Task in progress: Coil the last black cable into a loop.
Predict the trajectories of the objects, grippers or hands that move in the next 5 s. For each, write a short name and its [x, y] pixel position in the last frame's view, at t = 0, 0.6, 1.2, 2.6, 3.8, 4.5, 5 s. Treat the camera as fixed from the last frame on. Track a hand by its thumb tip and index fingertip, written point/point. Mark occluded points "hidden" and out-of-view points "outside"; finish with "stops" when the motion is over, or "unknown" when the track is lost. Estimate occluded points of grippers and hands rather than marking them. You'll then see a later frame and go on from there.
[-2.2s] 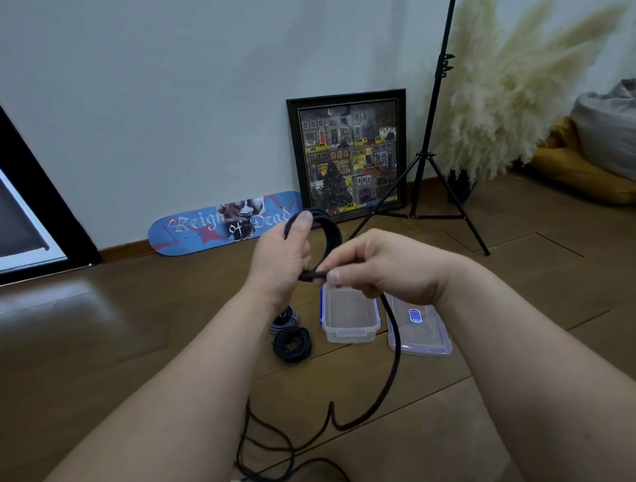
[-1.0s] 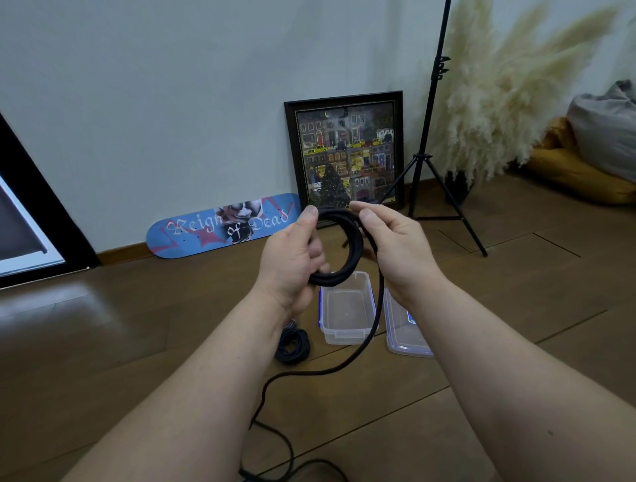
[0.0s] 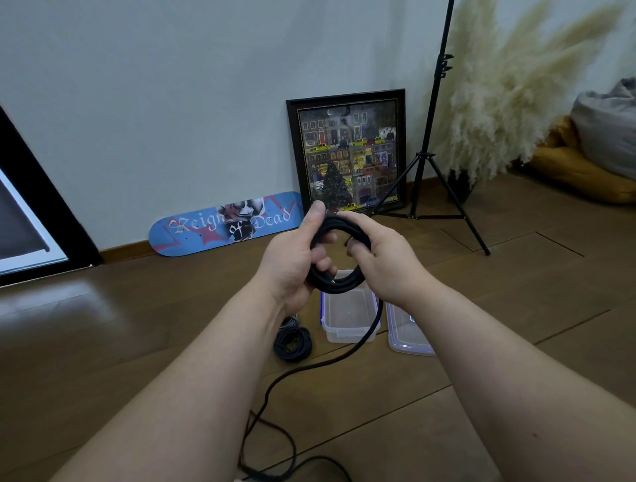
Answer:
long black cable: [343, 284] [342, 280] [346, 277] [343, 272] [293, 259] [326, 279] [343, 282]
left hand: [325, 204]/[334, 236] [325, 209]/[325, 237] [327, 208]/[337, 203] [311, 216]/[324, 208] [263, 220]/[264, 209] [312, 231]/[323, 219] [311, 218]/[329, 220]
right hand: [353, 242]/[332, 214] [352, 225]/[350, 217] [365, 208]/[350, 214] [341, 221]/[337, 216] [354, 271]/[354, 276] [341, 256]/[330, 260] [343, 231]/[360, 236]

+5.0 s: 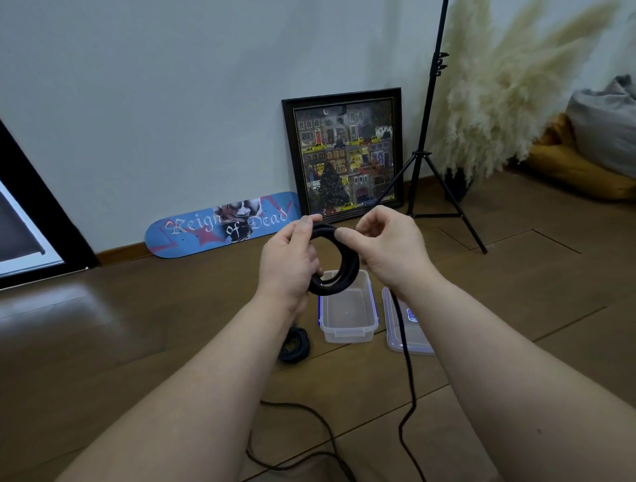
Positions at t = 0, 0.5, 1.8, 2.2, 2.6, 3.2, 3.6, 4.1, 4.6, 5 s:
long black cable: [338, 283] [332, 280] [320, 265] [276, 261] [273, 269] [332, 287] [322, 287] [336, 287] [326, 279] [335, 286]
left hand: [305, 219]/[324, 221] [303, 211]/[316, 213] [283, 208]/[289, 205] [232, 209]/[240, 211] [242, 217]/[247, 216] [303, 220]/[320, 224] [296, 224]/[311, 226] [308, 223]/[324, 224] [290, 216]/[307, 219] [316, 218]/[323, 220]
right hand: [338, 231]/[354, 236] [349, 226]/[348, 225] [304, 273]/[318, 227] [351, 281]/[335, 257] [319, 280]/[312, 282] [315, 242]/[344, 247] [341, 253]/[337, 258] [332, 235]/[330, 241] [332, 237]/[339, 241] [332, 227]/[344, 237]

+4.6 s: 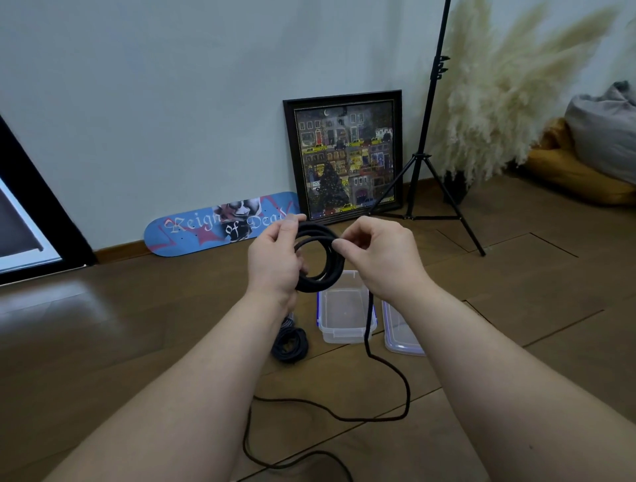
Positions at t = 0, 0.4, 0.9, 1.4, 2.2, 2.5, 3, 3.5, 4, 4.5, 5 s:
long black cable: [326, 279] [335, 286] [332, 280] [333, 274] [343, 283] [340, 295] [344, 268] [339, 300] [343, 287] [264, 261] [279, 269]
left hand: [291, 216]/[308, 219] [317, 219]/[324, 221] [309, 218]/[315, 215] [312, 214]/[316, 206] [332, 231]/[338, 225] [331, 221]/[337, 238] [311, 206]/[316, 220] [333, 233]/[338, 224] [332, 221]/[336, 223] [224, 211]/[232, 222] [256, 223]/[248, 226]
right hand: [333, 237]/[339, 241] [333, 227]/[345, 237] [337, 235]/[345, 245] [343, 216]/[330, 238] [350, 218]/[347, 233] [343, 222]/[338, 244] [361, 217]/[344, 221] [338, 232]/[330, 237] [349, 218]/[339, 231] [387, 259]/[384, 252] [322, 296]/[325, 297]

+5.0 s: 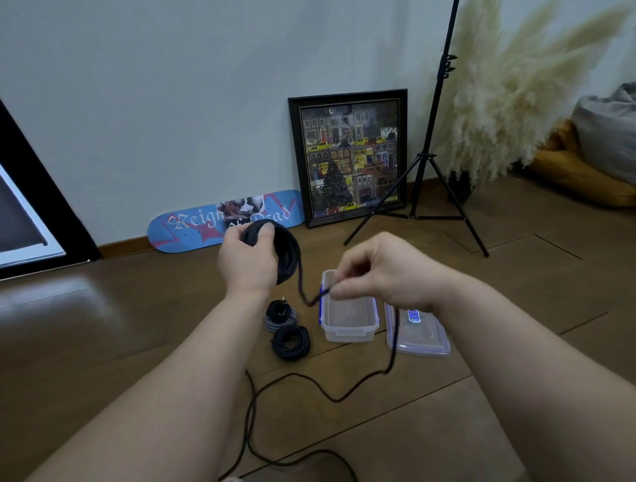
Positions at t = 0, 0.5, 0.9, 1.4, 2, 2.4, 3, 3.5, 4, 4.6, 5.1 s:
long black cable: [287, 266] [344, 287] [355, 296] [338, 279] [335, 278] [341, 279] [338, 279] [341, 275] [351, 278] [353, 287] [350, 279]
left hand: [263, 221]/[255, 224] [321, 225]/[327, 236] [339, 232]/[342, 243] [307, 214]/[314, 233] [313, 213]/[313, 225] [320, 212]/[324, 224] [313, 205]/[316, 225] [317, 206]/[314, 222] [325, 209]/[326, 232] [329, 211]/[326, 232] [336, 209]/[344, 219]
right hand: [330, 294]/[334, 295] [342, 232]/[347, 239] [348, 224]/[356, 233] [345, 244]/[346, 210] [345, 238]/[346, 220] [359, 225]/[357, 226] [354, 227]/[351, 226] [355, 224]/[350, 203] [371, 214]/[360, 207] [370, 212]/[345, 223] [360, 218]/[346, 219]

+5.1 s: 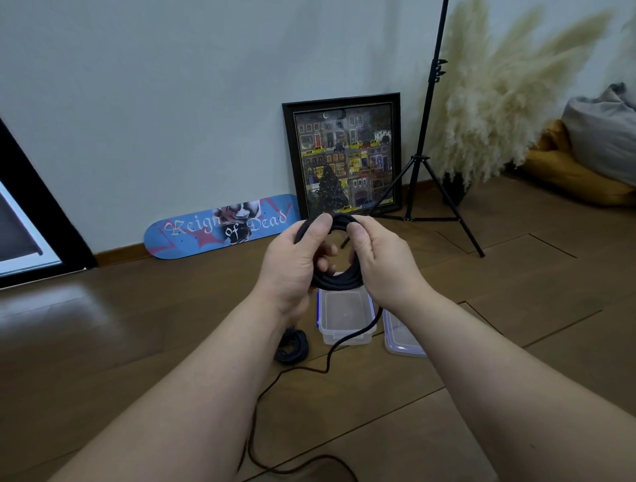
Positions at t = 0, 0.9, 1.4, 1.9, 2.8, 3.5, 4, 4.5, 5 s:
long black cable: [343, 282] [344, 289] [307, 260] [301, 259] [271, 269] [336, 284] [341, 288] [324, 274] [328, 262]
left hand: [327, 213]/[335, 223] [332, 225]/[341, 220] [269, 206]/[279, 213] [263, 209]/[267, 214] [231, 226]/[234, 232] [312, 227]/[318, 225] [314, 216]/[329, 233] [306, 224]/[307, 221] [300, 219]/[299, 221]
right hand: [351, 222]/[338, 223] [352, 220]/[338, 229] [361, 256]/[362, 262] [412, 210]/[408, 203] [391, 231]/[380, 220] [334, 236]/[329, 245] [342, 224]/[350, 233] [334, 247]/[339, 222] [306, 265]/[334, 213]

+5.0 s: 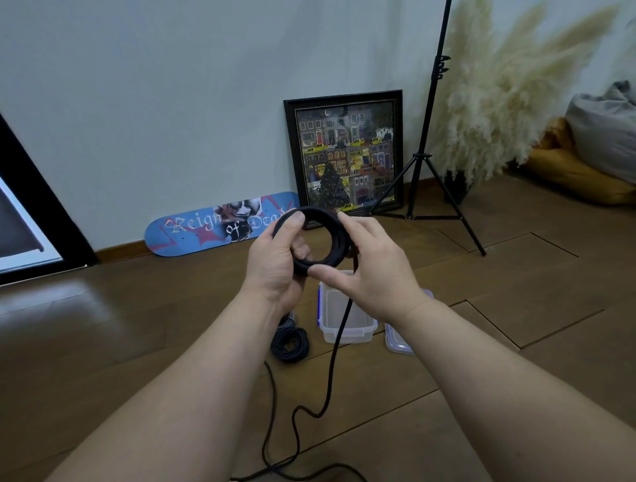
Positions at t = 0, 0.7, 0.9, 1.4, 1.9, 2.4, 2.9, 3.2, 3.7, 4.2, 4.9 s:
long black cable: [330, 259] [347, 275] [340, 277] [346, 260] [338, 274] [344, 275] [341, 275] [345, 277] [350, 272] [346, 290] [341, 273]
left hand: [302, 216]/[301, 218] [331, 213]/[330, 211] [323, 213]/[330, 212] [305, 209]/[320, 215] [313, 209]/[318, 217] [316, 204]/[325, 218] [314, 209]/[317, 214] [320, 211]/[322, 216] [334, 214]/[337, 233] [348, 226]/[329, 240] [314, 211]/[310, 227]
right hand: [309, 263]/[336, 210] [364, 214]/[353, 200] [350, 223]/[354, 197] [317, 259]/[344, 200] [354, 219]/[345, 210] [362, 219]/[356, 229] [347, 223]/[354, 231] [356, 218]/[356, 229] [363, 214]/[351, 207] [342, 233]/[331, 223] [353, 226]/[349, 220]

